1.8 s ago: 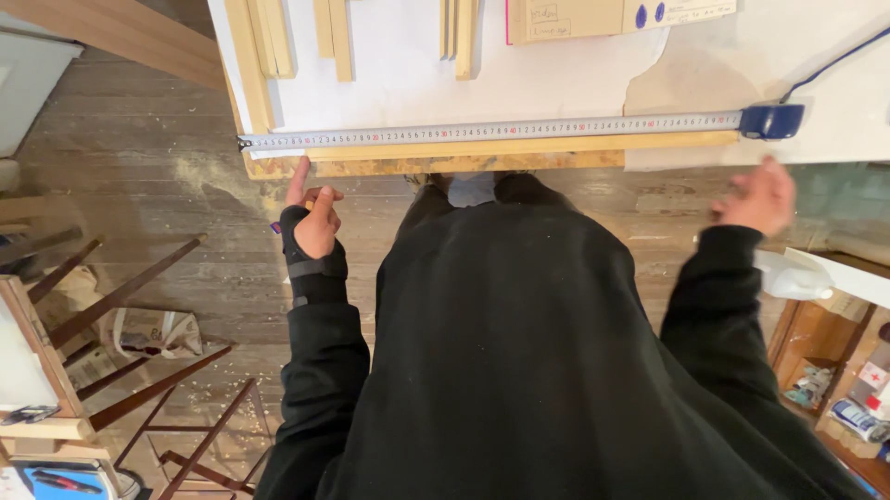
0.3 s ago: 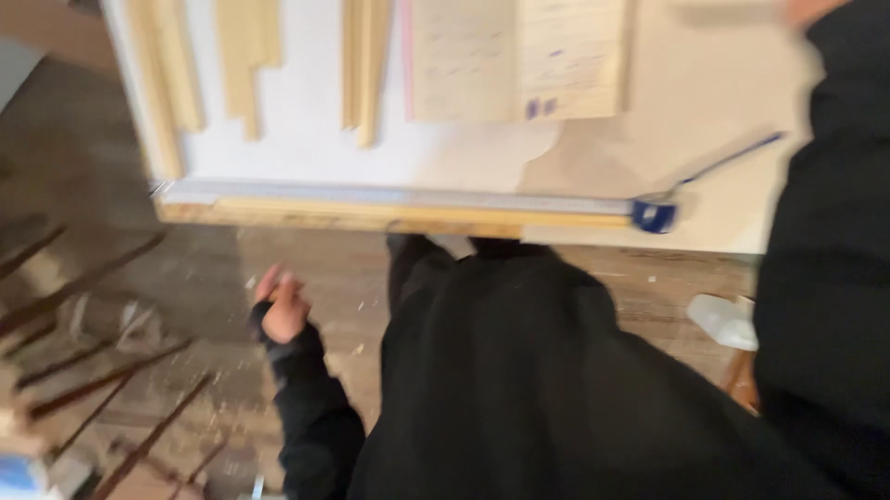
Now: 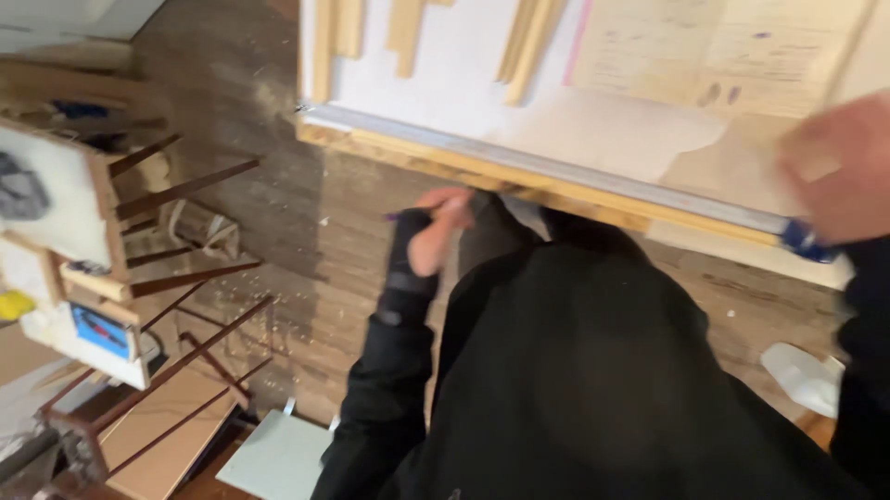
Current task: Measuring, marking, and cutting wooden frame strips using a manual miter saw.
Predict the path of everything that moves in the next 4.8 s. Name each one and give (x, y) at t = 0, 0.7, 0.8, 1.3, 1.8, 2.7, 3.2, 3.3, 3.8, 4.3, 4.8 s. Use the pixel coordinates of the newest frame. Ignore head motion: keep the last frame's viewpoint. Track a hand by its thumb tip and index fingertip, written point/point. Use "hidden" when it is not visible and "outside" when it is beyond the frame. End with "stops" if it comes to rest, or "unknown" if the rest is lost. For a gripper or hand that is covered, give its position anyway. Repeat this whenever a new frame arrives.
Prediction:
short wooden strip: hidden (453, 191) (443, 188) (437, 156) (444, 154) stops
left hand: (456, 200)/(463, 194) (372, 161)/(365, 157) (362, 152)/(353, 150) (347, 140)/(337, 136) (351, 138)/(347, 130) (356, 134)/(350, 128) (342, 127)/(344, 134) (341, 125)/(344, 135) (343, 126)/(345, 134) (351, 132)/(347, 132) (354, 132)/(349, 131)
right hand: (722, 192)/(728, 180) (427, 192)/(442, 186) (417, 187)/(432, 182) (527, 186)/(534, 188) (533, 194)/(539, 191) (536, 181)/(542, 184) (544, 180)/(546, 181) (545, 180)/(546, 181) (546, 185)/(555, 187) (544, 181)/(550, 190) (540, 180)/(553, 181)

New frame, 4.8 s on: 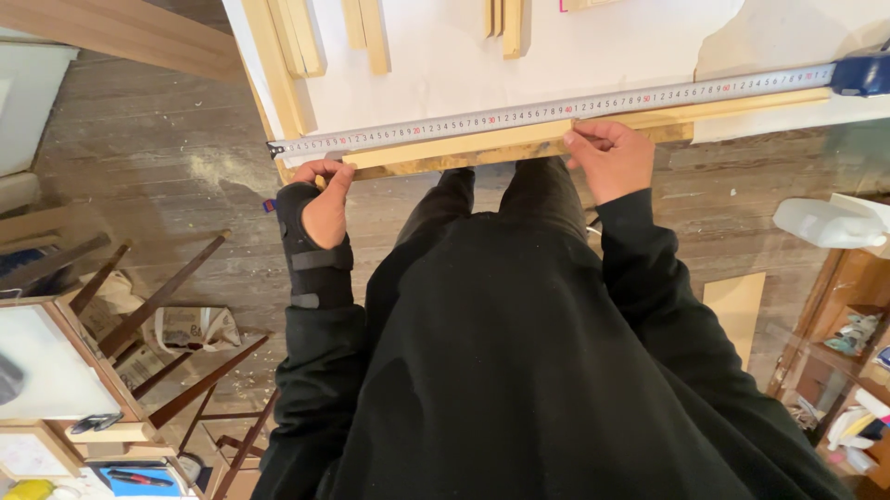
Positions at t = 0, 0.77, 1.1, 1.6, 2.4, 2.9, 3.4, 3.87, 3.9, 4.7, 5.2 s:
short wooden strip: (458, 144) (460, 147) (462, 146) (462, 146) (464, 146) (461, 145) (460, 144) (459, 142) (459, 142) (464, 153) (505, 153)
left hand: (349, 167)/(342, 168) (350, 172)/(345, 170) (347, 174)/(347, 173) (344, 173)/(347, 171) (344, 172)/(349, 173) (354, 170)/(351, 170) (351, 168)/(348, 168) (350, 168)/(346, 169) (350, 168)/(346, 169) (343, 171)/(327, 173) (399, 156)/(401, 140)
right hand: (565, 137)/(576, 132) (568, 143)/(577, 137) (574, 141)/(578, 139) (572, 143)/(578, 142) (574, 144)/(580, 141) (570, 144)/(580, 138) (569, 142)/(577, 139) (568, 140)/(576, 138) (567, 140)/(576, 138) (602, 133)/(604, 146) outside

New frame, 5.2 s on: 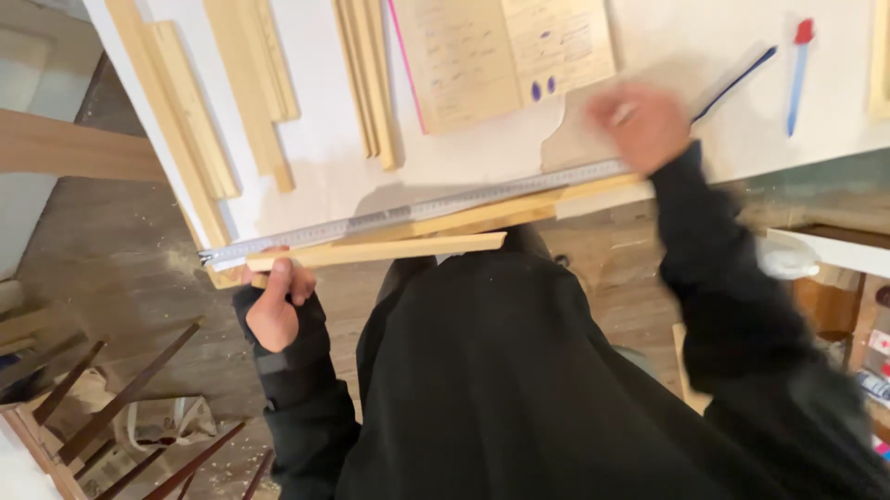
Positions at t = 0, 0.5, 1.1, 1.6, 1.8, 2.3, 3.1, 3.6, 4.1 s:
short wooden strip: (375, 251) (459, 243) (440, 281) (386, 307) (368, 301) (364, 313) (377, 316) (373, 310) (376, 305)
second short wooden strip: hidden hidden (442, 257) (391, 286) (384, 271) (384, 270) (377, 277) (389, 291) (376, 288)
left hand: (280, 265)/(281, 252) (371, 255)/(371, 248) (357, 264)/(328, 242) (288, 297)/(278, 280) (271, 303)/(270, 288) (276, 304)/(272, 288) (288, 300)/(264, 277) (285, 293)/(263, 278) (284, 288)/(262, 279)
right hand: (594, 110)/(599, 111) outside (458, 264)/(456, 248) (404, 295)/(410, 282) (399, 294)/(420, 275) (396, 288)/(395, 265) (382, 291)/(368, 260) (380, 295)/(373, 275) (371, 294)/(365, 279)

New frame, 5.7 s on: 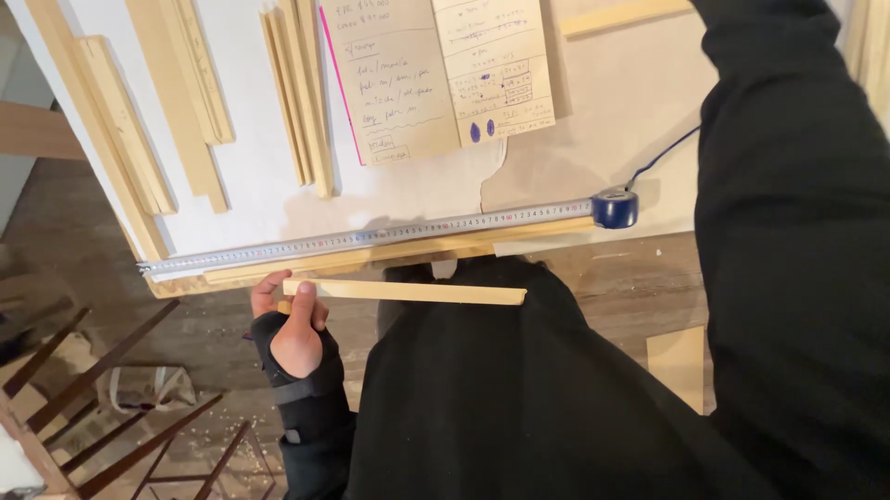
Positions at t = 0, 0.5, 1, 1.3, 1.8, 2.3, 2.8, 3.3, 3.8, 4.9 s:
short wooden strip: (405, 292) (406, 290) (420, 286) (370, 308) (304, 289) (278, 289) (296, 296) (294, 295) (292, 294) (318, 290)
left hand: (303, 286)/(282, 275) (305, 286)/(282, 277) (323, 296)/(304, 288) (273, 316)/(254, 309) (211, 319)/(196, 311) (194, 314)/(172, 302) (213, 312)/(208, 303) (207, 310)/(208, 301) (206, 311)/(206, 302) (209, 304)/(205, 282)

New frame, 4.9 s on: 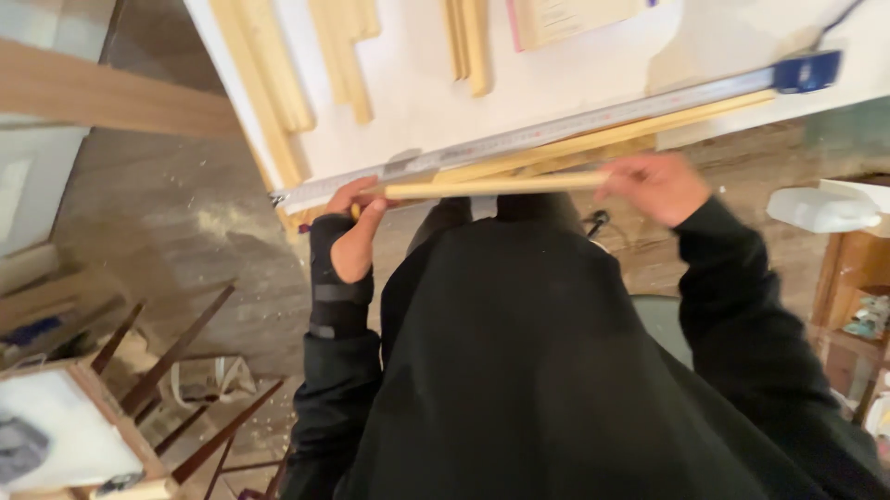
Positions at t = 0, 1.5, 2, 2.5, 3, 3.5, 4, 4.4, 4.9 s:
blue pen with red cap: hidden hidden (475, 194) (470, 189) (474, 185) (507, 172) (482, 179) stops
left hand: (387, 204)/(380, 182) (379, 215)/(377, 193) (383, 230)/(388, 193) (376, 231)/(383, 194) stops

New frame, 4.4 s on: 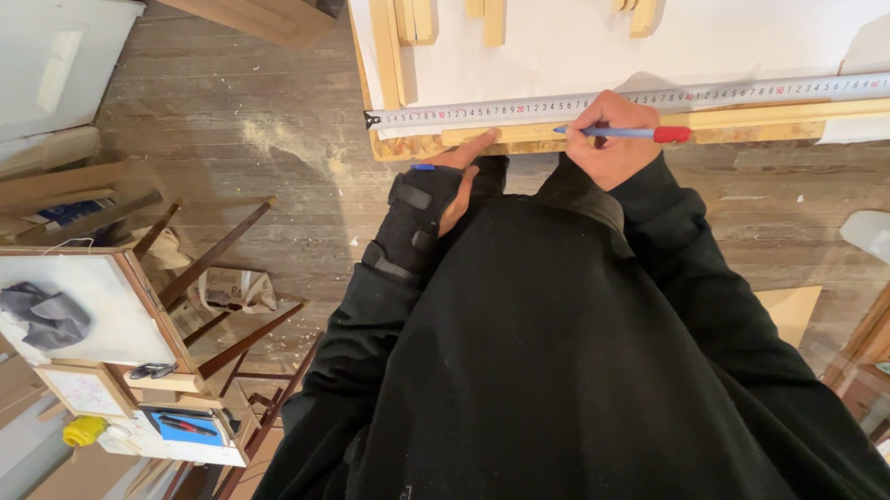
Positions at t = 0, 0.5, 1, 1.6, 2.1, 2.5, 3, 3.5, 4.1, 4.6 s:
long wooden strip: (681, 119) (681, 119) (681, 119) (681, 119) (682, 109) (756, 141) (706, 96) (715, 94) (702, 102) (718, 98)
blue pen with red cap: (622, 133) (623, 133) (630, 132) (780, 42) (772, 34) stops
left hand: (468, 173)/(490, 133) (466, 173)/(489, 133) (469, 174)/(489, 132) (475, 168)/(494, 130) (496, 175)/(509, 131) (560, 267)/(556, 240) (508, 311)/(506, 307) (492, 210)/(499, 172) (476, 169)/(475, 129) (479, 163)/(477, 126)
right hand: (571, 135)/(583, 135) (572, 132)/(586, 134) (580, 130)/(592, 133) (718, 63)/(733, 74) (727, 129)/(748, 100) (714, 185)/(715, 177) (715, 154)/(717, 139) (727, 131)/(733, 112) (723, 118)/(742, 118) (754, 87)/(779, 90)

